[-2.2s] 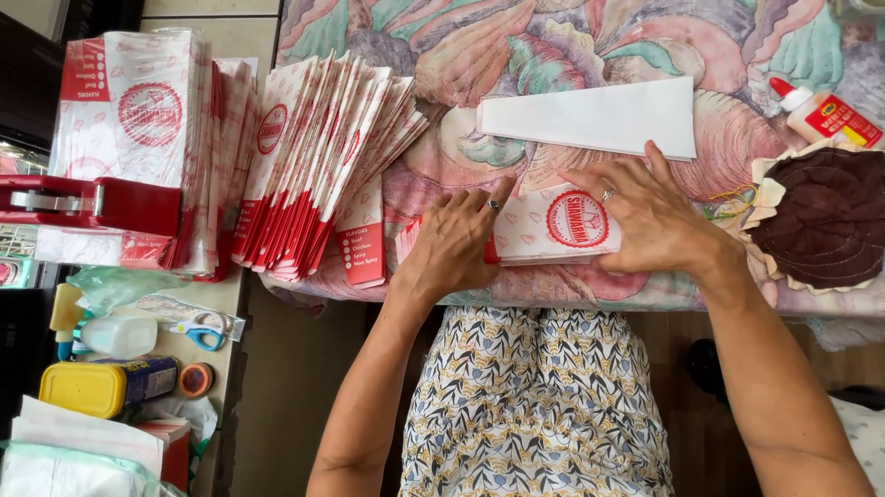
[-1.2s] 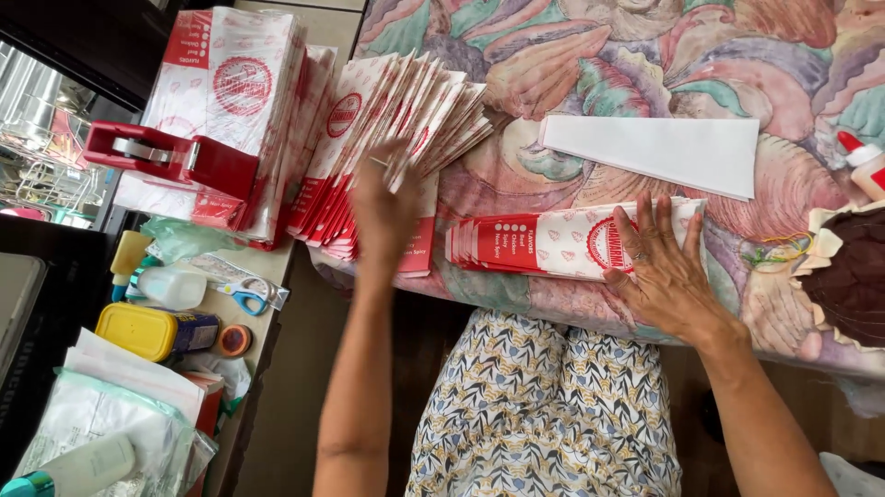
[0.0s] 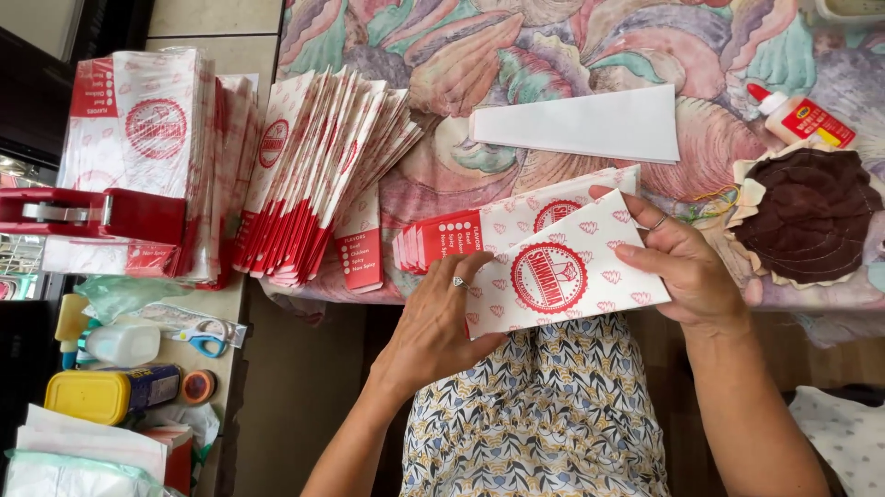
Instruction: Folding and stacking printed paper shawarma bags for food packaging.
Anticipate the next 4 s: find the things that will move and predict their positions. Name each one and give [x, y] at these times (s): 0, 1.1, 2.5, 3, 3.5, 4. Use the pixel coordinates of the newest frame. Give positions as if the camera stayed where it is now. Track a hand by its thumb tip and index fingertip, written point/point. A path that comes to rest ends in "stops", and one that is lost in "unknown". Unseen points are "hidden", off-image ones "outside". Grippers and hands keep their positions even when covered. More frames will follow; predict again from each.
red and white shawarma bag: [539, 280] [440, 294] [478, 291] [409, 281] [435, 270] [506, 272]
red and white shawarma bag: hidden [548, 244] [503, 223] stops
plain white tapered paper sleeve: hidden hidden [586, 250] [602, 177] [573, 124] [573, 124]
left hand: [504, 340]/[489, 260] [413, 342]/[384, 271] [448, 348]/[420, 265] [383, 341]/[349, 268] [396, 331]/[366, 260] [467, 341]/[442, 243]
right hand: [619, 252]/[597, 194] [633, 210]/[638, 188] [597, 234]/[599, 226] [682, 151]/[688, 135] [673, 122]/[669, 112] [588, 233]/[587, 212]

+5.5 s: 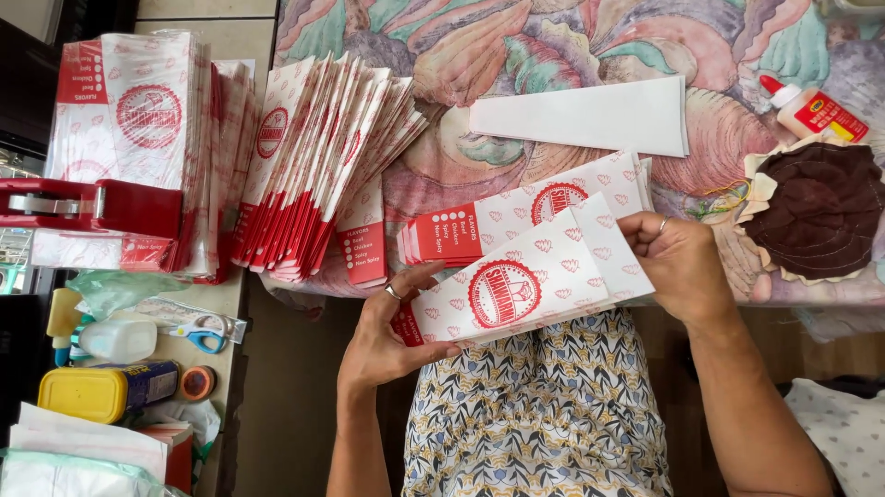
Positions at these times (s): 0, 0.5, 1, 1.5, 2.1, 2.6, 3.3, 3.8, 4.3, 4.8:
red and white shawarma bag: [498, 293] [314, 306] [504, 286] [505, 285] [468, 292] [511, 228] [572, 179] [572, 179] hidden hidden
red and white shawarma bag: [615, 251] [550, 220] [521, 212] [521, 212] [521, 212] [521, 212] hidden hidden hidden hidden
red and white shawarma bag: hidden hidden hidden hidden hidden hidden hidden [592, 217] [541, 221] [541, 221]
red and white shawarma bag: hidden hidden hidden [622, 245] [583, 256] [839, 192] [583, 237] [450, 263] [332, 249] [547, 220]
left hand: [459, 351]/[439, 268] [293, 379]/[245, 311] [462, 354]/[442, 258] [465, 347]/[444, 251] [435, 338]/[414, 265] [467, 293]/[457, 200] [524, 330]/[496, 194] [437, 310]/[416, 234] [324, 323]/[293, 257] [508, 273]/[508, 185]
right hand: [600, 255]/[602, 233] [657, 200]/[657, 187] [583, 256]/[589, 239] [601, 244]/[602, 229] [625, 216]/[625, 205] [815, 216]/[839, 175] [697, 219]/[719, 184] [670, 186]/[678, 169] [670, 179]/[662, 168] [639, 210]/[648, 194]

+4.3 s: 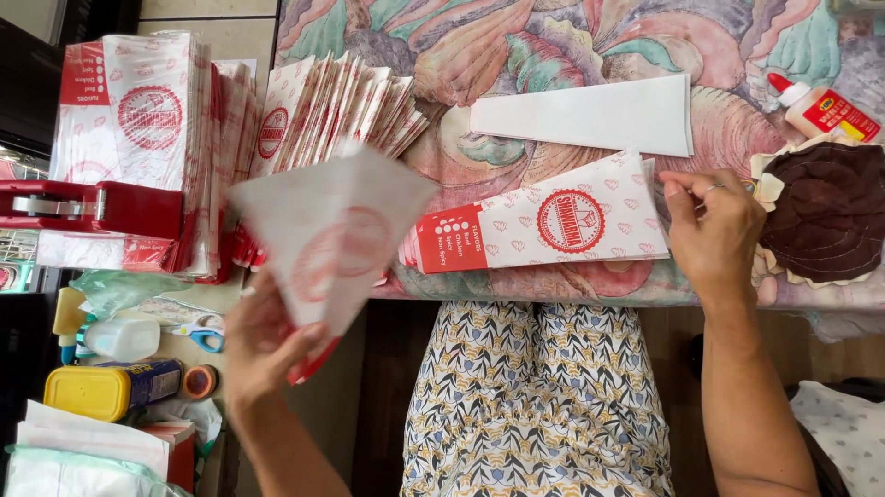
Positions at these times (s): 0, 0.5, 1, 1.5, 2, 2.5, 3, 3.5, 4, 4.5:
red and white shawarma bag: [329, 255] [547, 226] [536, 230] [503, 226] [503, 226] [503, 226] [503, 226] [503, 226] [503, 226] hidden
red and white shawarma bag: hidden hidden [261, 154] [261, 154] [273, 139] [529, 280] [527, 264] [515, 278] [336, 288] [481, 299]
red and white shawarma bag: hidden hidden hidden hidden hidden hidden hidden [639, 244] [563, 212] [531, 216]
left hand: [322, 328]/[292, 262] [508, 278]/[508, 190] [518, 276]/[512, 176] [346, 172]/[316, 151] [246, 164]/[255, 173] [502, 333]/[487, 284] [484, 313]/[473, 239] [488, 333]/[470, 239] [315, 349]/[272, 276] [436, 360]/[421, 268]
right hand: [674, 184]/[666, 173] [642, 215]/[652, 198] [590, 297]/[568, 175] [531, 274]/[511, 214] [542, 293]/[528, 207] [600, 243]/[584, 177] [630, 229]/[620, 207] [633, 239]/[633, 205] [680, 195]/[687, 184] [586, 270]/[592, 228]

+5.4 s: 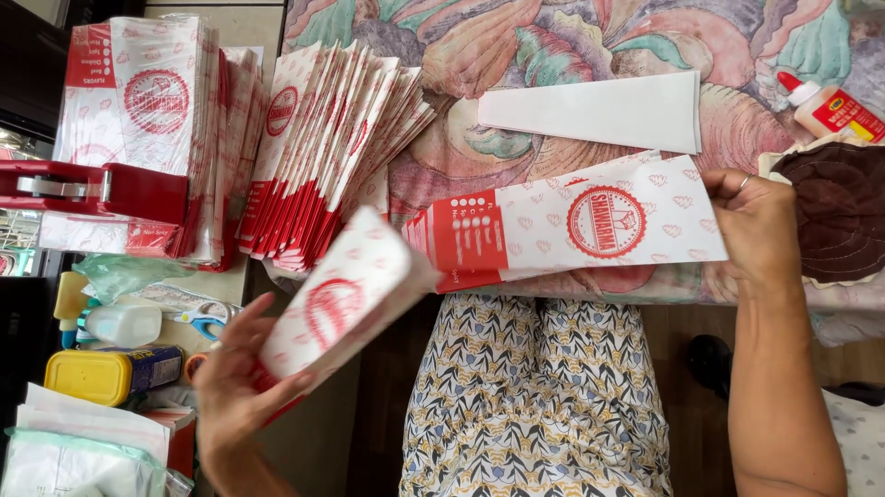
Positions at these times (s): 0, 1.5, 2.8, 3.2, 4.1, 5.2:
red and white shawarma bag: [339, 311] [297, 300] [390, 310] [506, 297] [506, 297] [558, 218]
red and white shawarma bag: [574, 224] [533, 261] hidden hidden hidden hidden
left hand: [310, 377]/[264, 300] [269, 374]/[238, 389] [352, 379]/[312, 294] [472, 359]/[456, 254] [473, 356]/[457, 258] [525, 287]/[538, 165]
right hand: [682, 196]/[688, 178] [684, 190]/[692, 178] [698, 181]/[692, 169] [596, 254]/[600, 243] [609, 248]/[615, 226] unknown

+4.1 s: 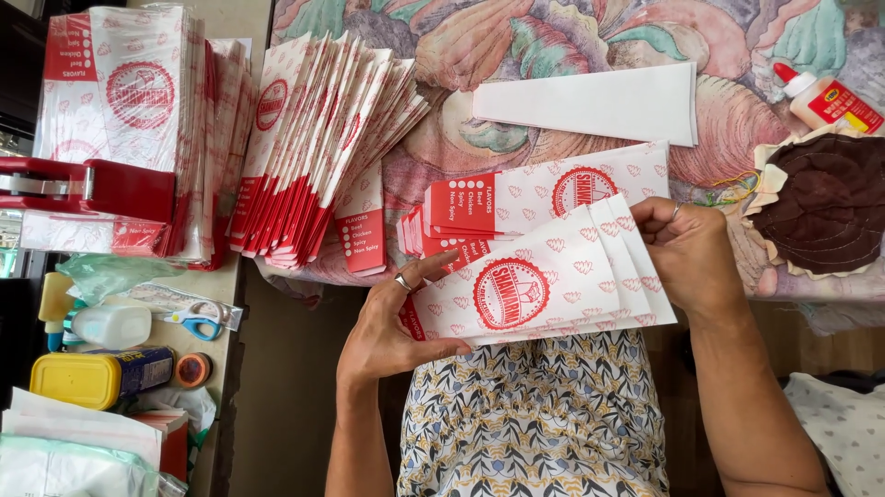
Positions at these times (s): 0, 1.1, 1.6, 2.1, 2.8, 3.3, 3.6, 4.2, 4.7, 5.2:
red and white shawarma bag: [505, 293] [556, 212] [528, 202] [528, 202] [528, 202] [528, 202] hidden hidden hidden hidden
red and white shawarma bag: [619, 262] hidden [669, 247] [537, 272] [491, 289] [473, 236] [544, 204] [540, 201] [540, 201] hidden
red and white shawarma bag: hidden hidden hidden hidden [620, 251] [725, 235] [695, 244] [589, 277] [461, 280] [336, 277]
red and white shawarma bag: hidden hidden hidden hidden hidden hidden hidden hidden [611, 227] [534, 203]
left hand: [471, 353]/[455, 253] [523, 282]/[536, 159] [517, 297]/[489, 138] [515, 327]/[511, 222] [475, 345]/[461, 242] [459, 295]/[448, 199] [526, 262]/[519, 161] [538, 334]/[545, 216] [431, 336]/[415, 249] [316, 359]/[282, 288]

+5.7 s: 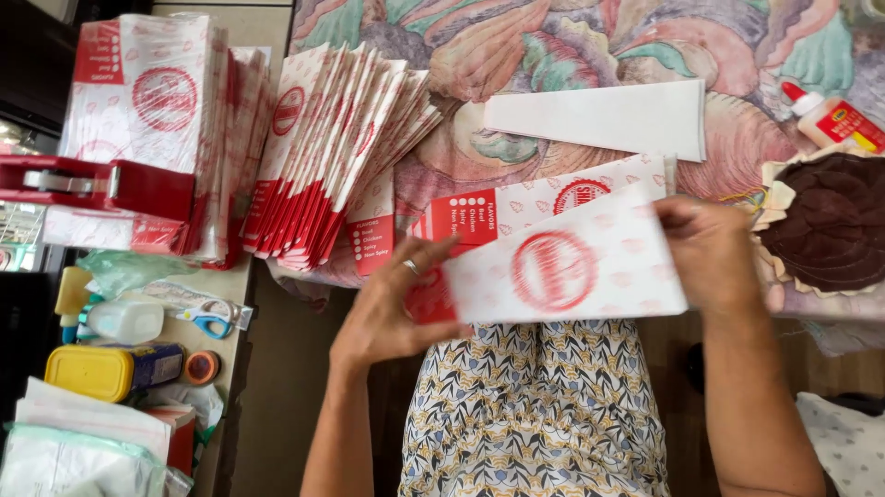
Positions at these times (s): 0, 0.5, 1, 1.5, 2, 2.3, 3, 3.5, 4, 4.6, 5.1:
red and white shawarma bag: [539, 273] [541, 223] [541, 223] [541, 223] [541, 223] [541, 223] [541, 223] hidden hidden hidden hidden
red and white shawarma bag: [282, 131] [279, 135] [461, 153] [563, 276] [550, 275] [552, 290] [317, 275] [514, 296] [496, 303] [440, 292] [502, 299]
red and white shawarma bag: hidden hidden hidden hidden hidden hidden [571, 199] [553, 198] [553, 198] hidden hidden
red and white shawarma bag: hidden hidden hidden hidden hidden hidden hidden hidden [653, 270] [559, 208] [559, 208]
left hand: [465, 330]/[452, 234] [304, 172]/[277, 173] [419, 246]/[415, 232] [524, 336]/[513, 266] [498, 345]/[484, 256] [503, 359]/[492, 267] [288, 371]/[275, 293] [452, 359]/[462, 283] [434, 368]/[436, 285] [381, 372]/[387, 293] [449, 360]/[449, 285]
right hand: [629, 234]/[632, 213] [698, 206]/[701, 187] [710, 201]/[639, 172] [648, 272]/[615, 208] [671, 232]/[645, 218] [643, 250]/[649, 230] [683, 204]/[695, 192] [612, 263]/[619, 231] [655, 230]/[659, 209] [653, 218]/[656, 198] [623, 248]/[625, 224]

